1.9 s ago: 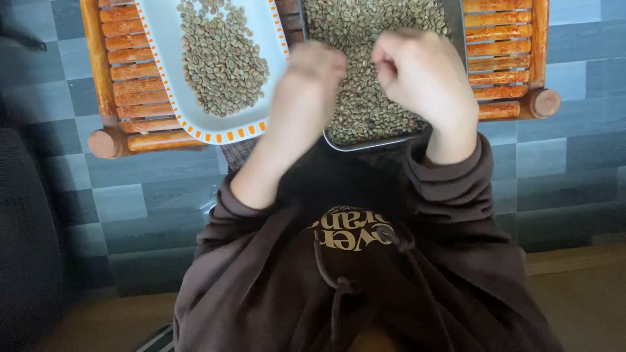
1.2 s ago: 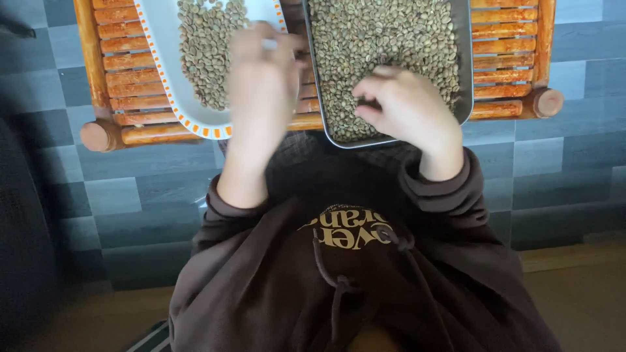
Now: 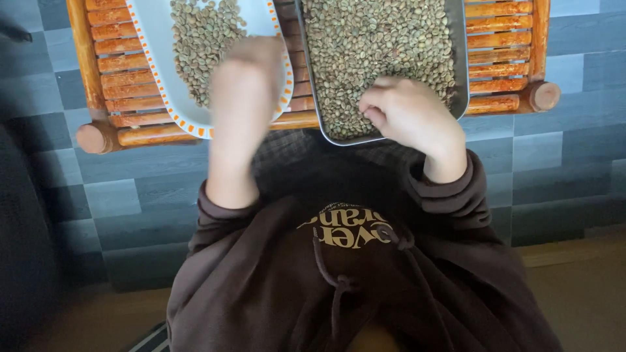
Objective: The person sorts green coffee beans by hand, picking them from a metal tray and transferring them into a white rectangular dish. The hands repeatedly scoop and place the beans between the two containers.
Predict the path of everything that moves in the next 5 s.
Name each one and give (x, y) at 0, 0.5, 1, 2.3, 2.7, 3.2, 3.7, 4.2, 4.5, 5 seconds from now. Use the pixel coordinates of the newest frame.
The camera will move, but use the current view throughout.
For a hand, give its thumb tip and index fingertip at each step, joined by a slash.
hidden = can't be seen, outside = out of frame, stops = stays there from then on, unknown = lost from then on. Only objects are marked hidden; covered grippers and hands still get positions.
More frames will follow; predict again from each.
left hand: (271, 64)/(275, 45) (171, 43)/(170, 41) (338, 89)/(332, 83) (346, 57)/(343, 49) (347, 70)/(351, 60) (225, 37)/(229, 19) (260, 28)/(250, 8) (370, 34)/(371, 25) (369, 45)/(370, 39) (229, 38)/(230, 13)
right hand: (375, 107)/(371, 113) (254, 46)/(237, 23) (354, 100)/(356, 89) (389, 82)/(380, 82) (408, 57)/(397, 44) (325, 62)/(314, 23) (337, 100)/(328, 63) (430, 48)/(426, 31) (415, 58)/(410, 44) (398, 66)/(392, 67)

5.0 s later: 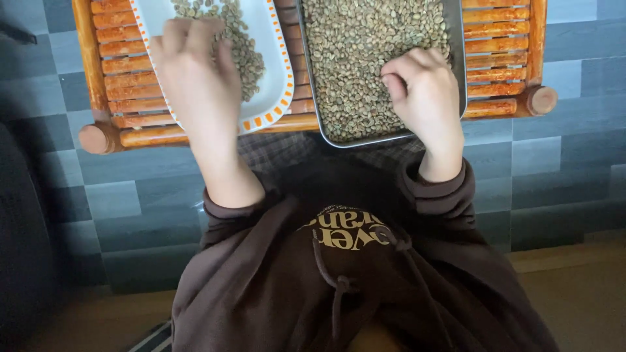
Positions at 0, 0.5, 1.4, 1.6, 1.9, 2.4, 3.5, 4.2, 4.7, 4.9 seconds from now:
left hand: (222, 48)/(223, 23) (358, 88)/(363, 81) (234, 67)/(237, 32) (253, 64)/(249, 40) (344, 88)/(348, 78) (313, 49)/(313, 41) (286, 60)/(294, 39) (369, 81)/(369, 71) (226, 52)/(228, 27) (321, 56)/(329, 36)
right hand: (390, 74)/(385, 76) (395, 72)/(388, 63) (315, 60)/(303, 26) (362, 62)/(353, 48) (386, 78)/(382, 61) (363, 98)/(360, 88) (379, 97)/(376, 91) (322, 38)/(321, 17) (390, 78)/(384, 67) (391, 78)/(384, 72)

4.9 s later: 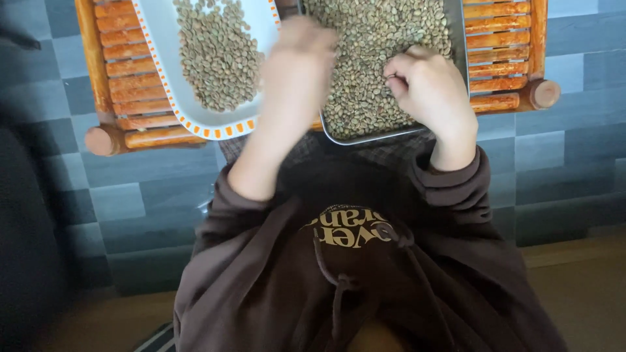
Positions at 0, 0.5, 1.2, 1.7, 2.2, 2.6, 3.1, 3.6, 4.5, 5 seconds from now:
left hand: (327, 58)/(335, 37) (379, 64)/(379, 52) (171, 72)/(155, 47) (349, 106)/(344, 99) (371, 109)/(373, 110) (365, 97)/(367, 100) (316, 52)/(315, 57) (369, 88)/(362, 96) (352, 106)/(351, 93) (394, 95)/(398, 87)
right hand: (397, 79)/(390, 73) (394, 44)/(381, 43) (340, 90)/(354, 48) (415, 76)/(400, 76) (432, 69)/(446, 39) (469, 87)/(457, 70) (432, 81)/(433, 67) (402, 96)/(401, 91) (345, 53)/(338, 18) (476, 57)/(486, 43)

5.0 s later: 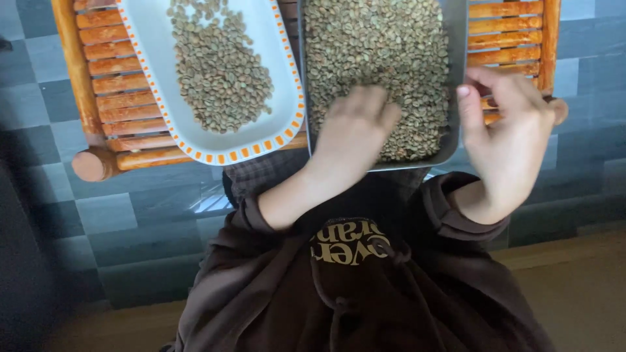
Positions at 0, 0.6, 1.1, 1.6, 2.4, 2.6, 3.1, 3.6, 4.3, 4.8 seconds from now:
left hand: (379, 118)/(382, 110) (352, 106)/(353, 107) (347, 122)/(355, 109) (348, 99)/(345, 102) (324, 122)/(324, 116) (335, 122)/(333, 117) (231, 93)/(241, 77) (333, 101)/(333, 112) (351, 109)/(352, 108) (349, 113)/(346, 103)
right hand: (459, 87)/(469, 73) (394, 121)/(390, 106) (394, 109)/(390, 105) (358, 121)/(353, 113) (383, 107)/(381, 102) (371, 89)/(364, 92) (372, 95)/(370, 80) (388, 102)/(383, 90) (366, 120)/(364, 114) (314, 91)/(310, 61)

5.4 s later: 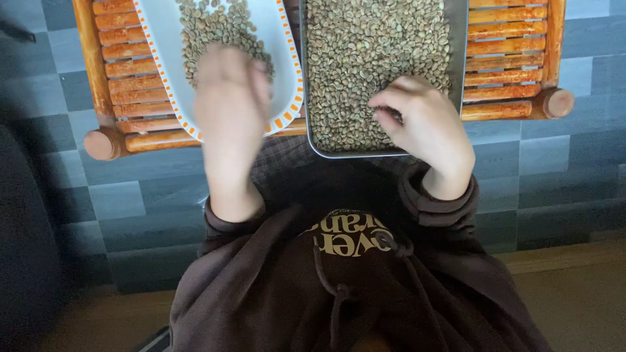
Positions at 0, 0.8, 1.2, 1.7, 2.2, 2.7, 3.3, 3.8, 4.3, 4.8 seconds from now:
left hand: (252, 64)/(249, 65) (361, 102)/(362, 92) (283, 88)/(286, 75) (343, 93)/(346, 86) (353, 88)/(350, 92) (349, 99)/(349, 88) (329, 107)/(332, 90) (340, 104)/(344, 94) (243, 94)/(247, 79) (340, 88)/(339, 95)
right hand: (383, 110)/(373, 103) (406, 92)/(402, 91) (375, 63)/(377, 61) (380, 99)/(376, 98) (385, 92)/(385, 91) (374, 82)/(372, 69) (363, 111)/(357, 105) (392, 96)/(391, 92) (320, 74)/(317, 56) (357, 112)/(361, 106)

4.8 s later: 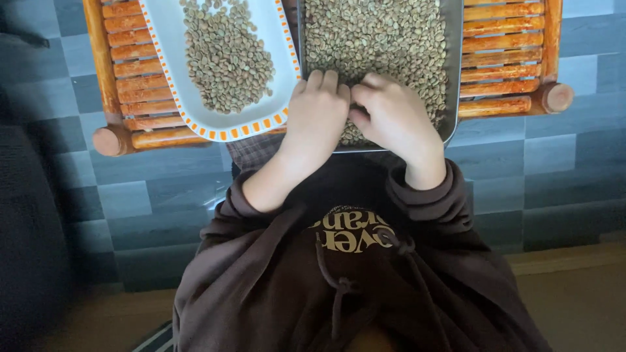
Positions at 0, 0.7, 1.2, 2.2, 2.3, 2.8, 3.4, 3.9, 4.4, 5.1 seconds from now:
left hand: (340, 89)/(339, 97) (214, 88)/(219, 77) (212, 77)/(207, 53) (347, 78)/(348, 71) (347, 81)/(349, 75) (360, 79)/(354, 77) (343, 75)/(343, 62) (366, 95)/(363, 70) (256, 69)/(249, 44) (350, 76)/(360, 58)
right hand: (357, 113)/(361, 107) (366, 85)/(358, 91) (323, 85)/(306, 69) (420, 83)/(416, 72) (418, 83)/(414, 73) (392, 89)/(389, 87) (391, 89)/(389, 87) (356, 57)/(353, 47) (379, 90)/(375, 73) (399, 87)/(394, 81)

